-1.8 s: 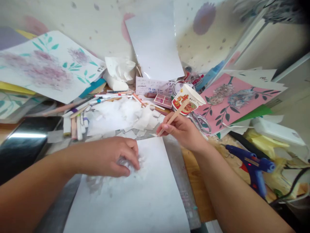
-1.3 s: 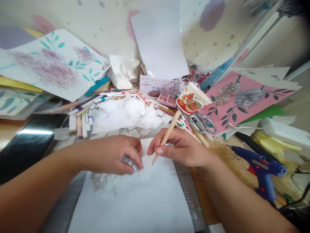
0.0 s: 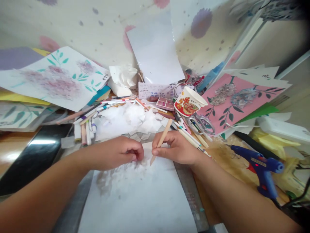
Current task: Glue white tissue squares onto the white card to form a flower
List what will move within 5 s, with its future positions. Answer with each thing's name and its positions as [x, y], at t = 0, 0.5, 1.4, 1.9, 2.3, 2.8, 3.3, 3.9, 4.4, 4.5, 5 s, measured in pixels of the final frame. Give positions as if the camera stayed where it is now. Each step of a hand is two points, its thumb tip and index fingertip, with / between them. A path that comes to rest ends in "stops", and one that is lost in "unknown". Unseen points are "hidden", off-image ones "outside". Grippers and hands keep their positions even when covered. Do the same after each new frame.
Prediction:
wooden craft stick: [161, 141] [158, 145] [170, 115] [165, 137] stops
blue hot glue gun: [261, 165] [261, 165] [261, 165] [261, 165] [261, 165] [276, 174] [191, 195] [180, 199] [181, 203] [181, 203] [185, 197]
left hand: [134, 159]/[140, 164] [139, 163]/[142, 165] [141, 185]/[158, 171] [144, 145]/[146, 149] [143, 147]/[148, 150] [141, 188]/[157, 161] [148, 172]/[154, 167] [147, 168]/[149, 170] stops
right hand: [149, 154]/[153, 155] [150, 158]/[155, 157] [171, 124]/[172, 129] [176, 130]/[181, 134] [269, 177]/[290, 172] [246, 174]/[245, 168] [189, 199]/[191, 202] [190, 201]/[187, 204] [189, 195]/[190, 203] [187, 195]/[190, 203] [192, 193]/[192, 200]

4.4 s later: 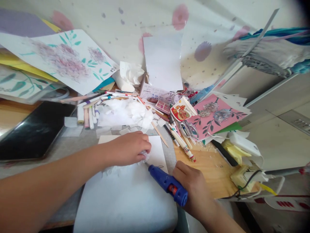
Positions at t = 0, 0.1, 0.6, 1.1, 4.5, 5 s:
right hand: [174, 180]/[174, 186] [173, 180]/[174, 186] [176, 179]/[176, 184] [170, 186]/[169, 188] unknown

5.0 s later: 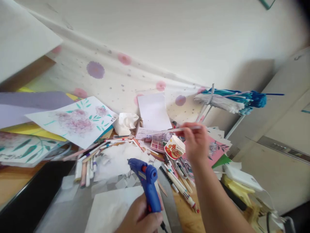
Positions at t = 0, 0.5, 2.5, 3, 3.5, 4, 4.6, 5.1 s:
wooden craft stick: [162, 189] [162, 189] [162, 189] [162, 189] [157, 175] [165, 169] [175, 162] [170, 169]
blue hot glue gun: hidden [149, 178] hidden [223, 206] [227, 208] stops
long translucent glue stick: [177, 130] [222, 186] hidden outside [255, 221] stops
right hand: [184, 128]/[181, 126] [258, 192]/[264, 189] unknown

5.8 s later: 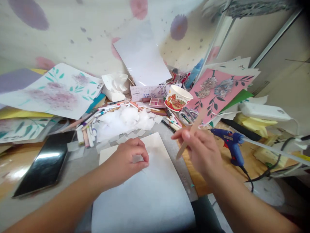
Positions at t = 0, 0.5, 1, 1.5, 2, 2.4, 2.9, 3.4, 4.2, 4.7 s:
wooden craft stick: [189, 136] [167, 186] [162, 197] [180, 153] [195, 148] [199, 156] [174, 166] [160, 183] [162, 183] [167, 179]
white tissue square: hidden hidden hidden hidden [161, 143] [161, 158] [149, 169] [146, 172] [146, 168] [146, 167]
left hand: [147, 162]/[146, 166] [143, 162]/[144, 166] [139, 165]/[144, 170] [141, 161]/[139, 166] [159, 142]/[161, 144] [157, 158]/[155, 163] [144, 166]/[143, 175] [142, 164]/[147, 164] [139, 164]/[142, 170] [136, 164]/[139, 170]
right hand: [179, 132]/[172, 140] [158, 181]/[152, 183] [155, 186]/[150, 191] [172, 152]/[168, 151] [184, 145]/[180, 146] [184, 153]/[179, 157] [163, 168]/[159, 171] [158, 184]/[157, 192] [159, 180]/[158, 190] unknown

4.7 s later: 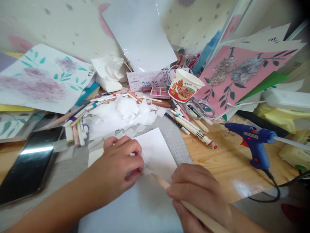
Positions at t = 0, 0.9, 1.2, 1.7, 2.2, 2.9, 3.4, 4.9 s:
wooden craft stick: [175, 202] [189, 192] [194, 194] [236, 200] [196, 177] [177, 197] [188, 183] [185, 165]
white tissue square: hidden hidden [127, 118] [150, 155] [152, 165] [146, 171] [146, 168] hidden
left hand: [134, 168]/[138, 175] [124, 124]/[127, 120] [130, 120]/[130, 121] [143, 146]/[137, 149] [145, 160]/[143, 166] [138, 167]/[146, 173] [133, 170]/[139, 178] [141, 155]/[140, 169]

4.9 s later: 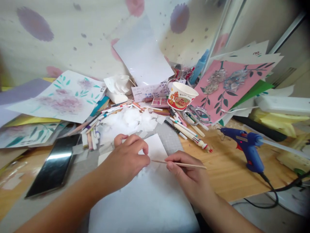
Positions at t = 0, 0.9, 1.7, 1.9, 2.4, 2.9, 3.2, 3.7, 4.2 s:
wooden craft stick: [178, 164] [173, 166] [182, 161] [183, 159] [189, 158] [180, 159] [174, 160] [174, 159] [175, 162]
white tissue square: [152, 162] [147, 167] hidden hidden hidden hidden hidden hidden hidden
white tissue square: hidden hidden hidden hidden [136, 131] [153, 163] [150, 164] [150, 165] [148, 168]
left hand: [143, 156]/[142, 169] [143, 163]/[144, 168] [134, 150]/[140, 154] [130, 129]/[131, 129] [136, 128]/[136, 132] [147, 158]/[147, 166] [145, 158]/[149, 161] [143, 165]/[145, 173] [143, 167]/[146, 167]
right hand: [170, 161]/[166, 167] [164, 163]/[161, 169] [173, 157]/[170, 164] [173, 155]/[171, 164] [180, 154]/[175, 158] [172, 156]/[169, 164] [165, 158]/[163, 165] [165, 156]/[163, 163] [167, 159]/[166, 169]

